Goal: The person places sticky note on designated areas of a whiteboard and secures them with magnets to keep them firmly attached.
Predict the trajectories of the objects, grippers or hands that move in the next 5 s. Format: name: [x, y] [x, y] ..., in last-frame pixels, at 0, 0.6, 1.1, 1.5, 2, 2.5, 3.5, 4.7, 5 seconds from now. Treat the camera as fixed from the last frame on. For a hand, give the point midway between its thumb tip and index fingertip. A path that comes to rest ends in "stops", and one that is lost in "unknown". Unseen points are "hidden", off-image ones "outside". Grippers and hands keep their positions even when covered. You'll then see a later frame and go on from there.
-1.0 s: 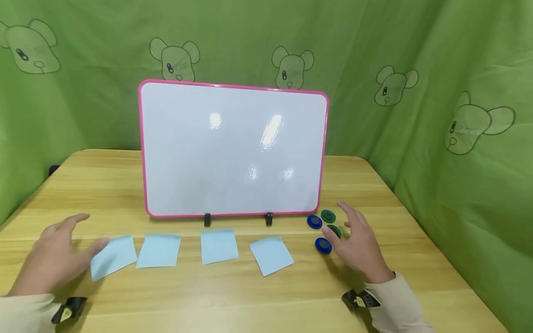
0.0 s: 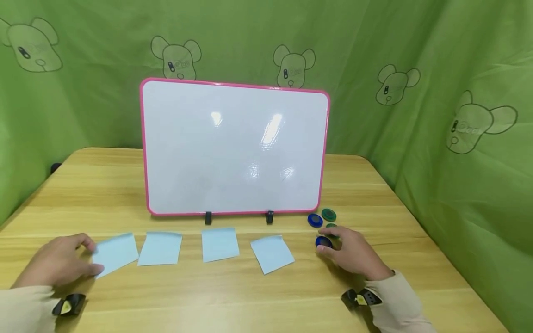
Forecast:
light blue sticky note: [115, 254] [114, 253] [114, 253] [115, 251] [118, 249] [115, 237] [144, 210] [166, 189] [172, 184]
round blue magnet: [324, 243] [323, 244] [324, 244] [324, 242] [323, 236] [319, 229] [314, 205] [295, 172] [291, 165]
left hand: [115, 257] [122, 255] [123, 254] [123, 250] [122, 241] [122, 229] [148, 207] [169, 188] [173, 183]
right hand: [329, 239] [330, 244] [330, 244] [331, 243] [331, 234] [333, 226] [327, 204] [310, 172] [307, 165]

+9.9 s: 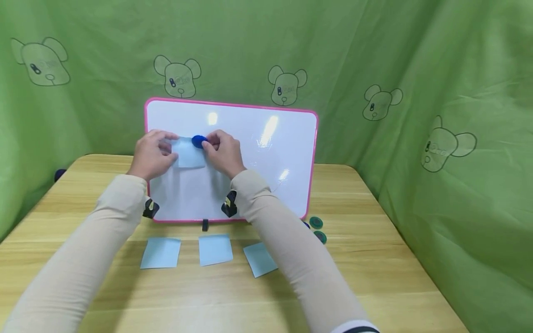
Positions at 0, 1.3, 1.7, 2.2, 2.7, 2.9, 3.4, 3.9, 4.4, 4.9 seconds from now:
left hand: [191, 147] [192, 147] [192, 146] [190, 147] [182, 155] [182, 160] [180, 170] [176, 184] [174, 199] [176, 213]
right hand: [219, 142] [223, 141] [227, 143] [237, 148] [253, 155] [260, 158] [279, 168] [293, 179] [306, 189] [312, 200]

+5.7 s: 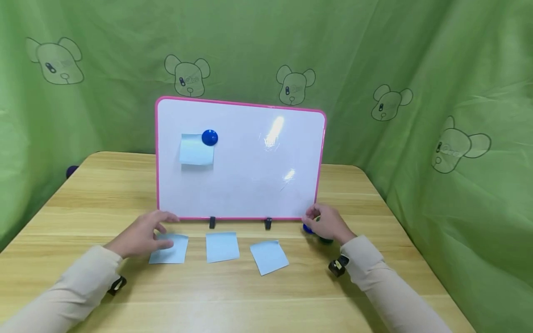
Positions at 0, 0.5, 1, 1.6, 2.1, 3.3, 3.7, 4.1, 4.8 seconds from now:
light blue sticky note: [169, 250] [169, 250] [170, 250] [170, 249] [170, 250] [176, 240] [179, 234] [182, 229] [192, 219]
round blue magnet: [309, 228] [309, 225] [309, 227] [309, 227] [308, 228] [309, 227] [309, 220] [308, 217] [305, 211]
left hand: [191, 232] [191, 244] [190, 247] [186, 248] [183, 247] [186, 234] [188, 228] [192, 223] [199, 216]
right hand: [317, 217] [316, 225] [316, 227] [317, 228] [318, 229] [317, 229] [317, 221] [318, 214] [317, 208]

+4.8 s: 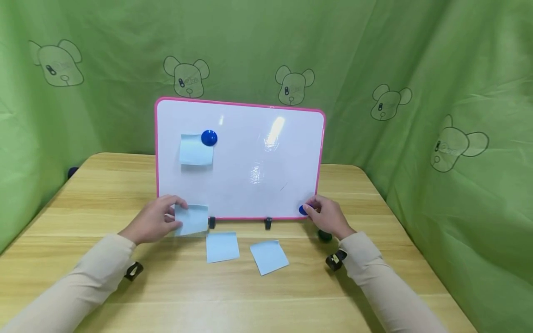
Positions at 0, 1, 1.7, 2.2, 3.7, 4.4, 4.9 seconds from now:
light blue sticky note: [192, 219] [203, 206] [213, 196] [218, 192] [234, 181] [238, 176] [241, 173]
round blue magnet: [305, 210] [304, 199] [302, 191] [299, 187] [290, 177] [287, 171] [284, 169]
left hand: [199, 216] [211, 202] [219, 193] [224, 189] [241, 177] [245, 172] [248, 168]
right hand: [317, 207] [317, 197] [315, 189] [313, 185] [305, 176] [301, 170] [299, 168]

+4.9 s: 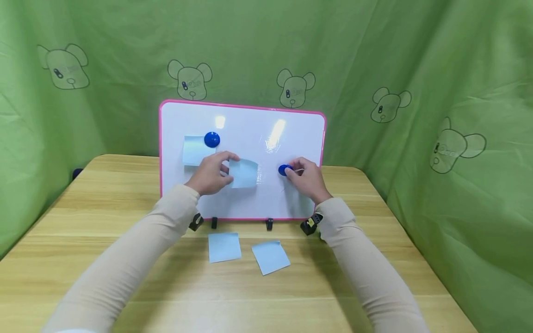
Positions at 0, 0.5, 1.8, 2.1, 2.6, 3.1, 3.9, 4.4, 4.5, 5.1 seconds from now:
light blue sticky note: [243, 174] [245, 170] [253, 158] [253, 156] stops
round blue magnet: [285, 170] [282, 166] [274, 150] [271, 148] [268, 145] stops
left hand: [250, 169] [252, 166] [261, 154] [261, 152] [260, 151] stops
right hand: [300, 169] [297, 164] [289, 150] [287, 148] [283, 145] [283, 142] [283, 140] [284, 141] [284, 142] [289, 146]

